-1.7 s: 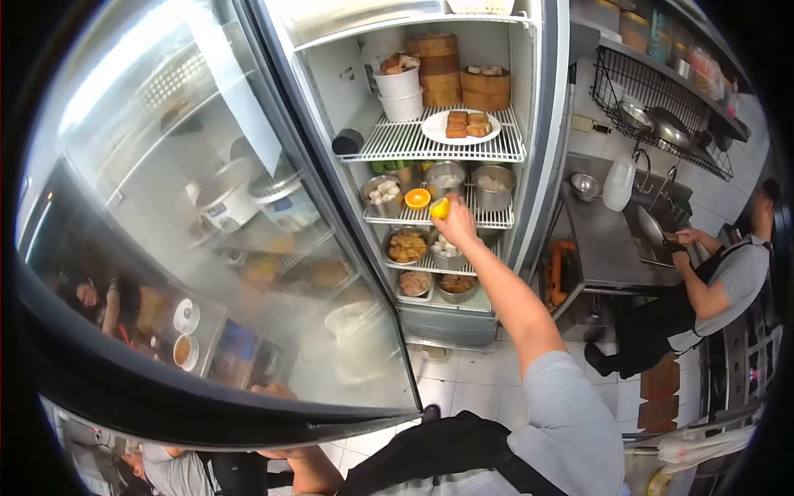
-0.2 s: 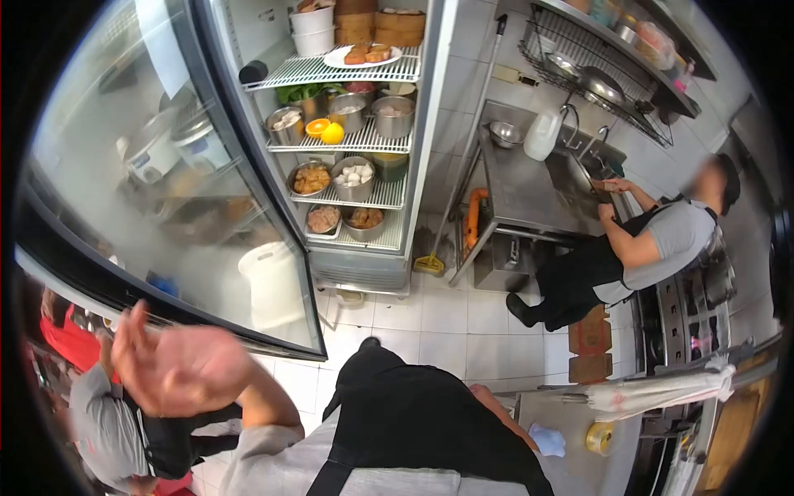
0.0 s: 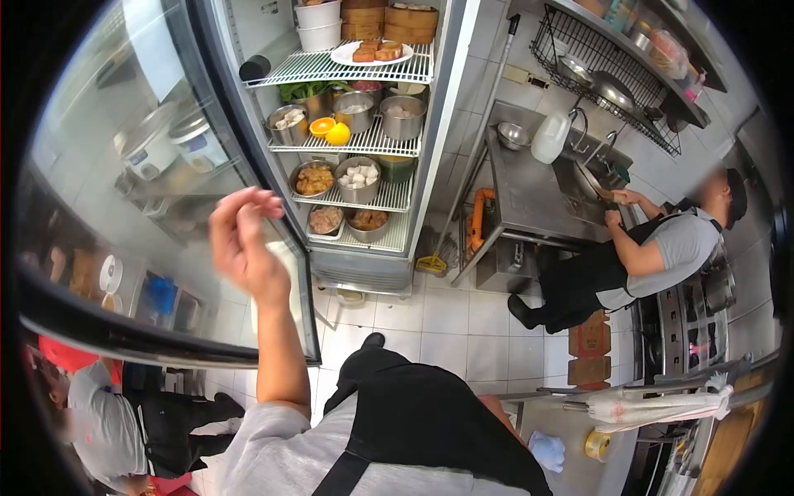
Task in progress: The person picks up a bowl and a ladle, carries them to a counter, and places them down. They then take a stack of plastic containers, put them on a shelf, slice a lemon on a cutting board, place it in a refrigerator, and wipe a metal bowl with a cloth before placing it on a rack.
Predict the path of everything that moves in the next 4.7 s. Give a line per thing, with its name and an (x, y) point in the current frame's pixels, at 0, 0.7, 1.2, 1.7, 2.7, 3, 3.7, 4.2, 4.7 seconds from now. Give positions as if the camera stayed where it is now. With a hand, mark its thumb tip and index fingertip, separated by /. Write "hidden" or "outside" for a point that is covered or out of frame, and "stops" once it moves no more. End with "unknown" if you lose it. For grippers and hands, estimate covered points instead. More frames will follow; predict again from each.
round metal bowl: (511, 134) (511, 134) (511, 134) (511, 134) (511, 134) (511, 134) (503, 138) (510, 123) (568, 257)
white knotted cloth: (655, 405) (655, 405) (655, 405) (655, 405) (655, 405) (680, 418) (652, 415) (652, 419) (677, 381)
left hand: (245, 203)/(253, 187) (362, 320)/(354, 319) (376, 275)/(372, 281) (386, 161)/(399, 161) (502, 160)/(504, 163) (489, 151)/(490, 155) (496, 138)/(491, 139) (506, 117)/(503, 119) (557, 237)/(566, 236)
right hand: (471, 397)/(468, 399) (445, 383)/(444, 382) (425, 388)/(429, 389) (435, 373)/(437, 370) (543, 394)/(541, 396) (651, 406)/(659, 427) (625, 424)/(629, 432) (617, 425)/(620, 429) (634, 359)/(634, 351)

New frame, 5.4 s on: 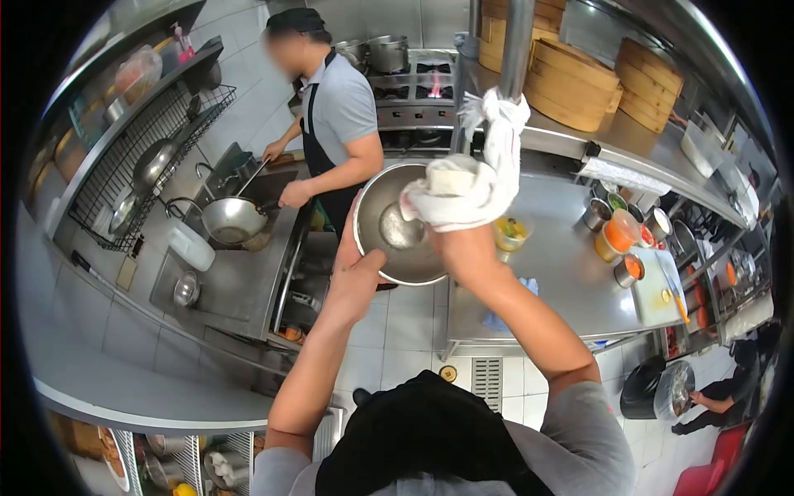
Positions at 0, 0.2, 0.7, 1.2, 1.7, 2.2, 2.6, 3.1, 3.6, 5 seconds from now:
round metal bowl: (404, 224) (435, 227) (380, 250) (394, 296) (381, 260) (167, 196) (108, 196) (193, 282) (187, 279) hidden
white knotted cloth: (478, 180) (469, 177) (469, 187) (433, 197) (452, 196) (493, 211) (497, 197) (497, 197) (497, 197) hidden
left hand: (383, 255)/(368, 196) (398, 253)/(392, 197) (384, 251)/(380, 190) (402, 286)/(406, 227) (382, 262)/(382, 197) (146, 216)/(150, 211) (94, 212)/(97, 213) (191, 295)/(196, 291) (288, 269)/(290, 263) (632, 435)/(628, 430)
right hand: (425, 201)/(426, 194) (404, 216)/(407, 209) (417, 246)/(409, 227) (392, 247)/(382, 234) (424, 272)/(409, 257) (463, 310)/(462, 300) (412, 347)/(412, 342) (396, 380)/(398, 379) (446, 417)/(452, 416) outside

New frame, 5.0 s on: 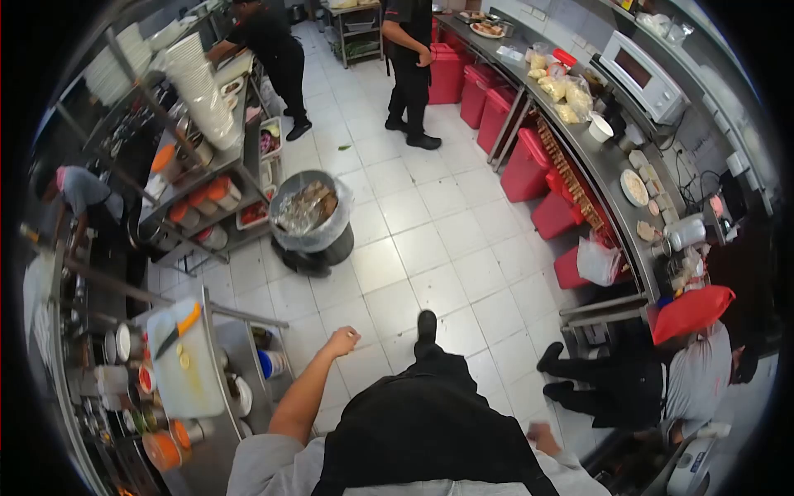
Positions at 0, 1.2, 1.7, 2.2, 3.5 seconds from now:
left hand: (360, 335)/(354, 335) (338, 114)/(335, 121) (349, 136)/(344, 140) (330, 61)/(331, 63) (386, 0)/outside
right hand: (527, 423)/(529, 420) (474, 186)/(472, 186) (397, 55)/(398, 57) (410, 67)/(410, 69) (393, 38)/(393, 40)

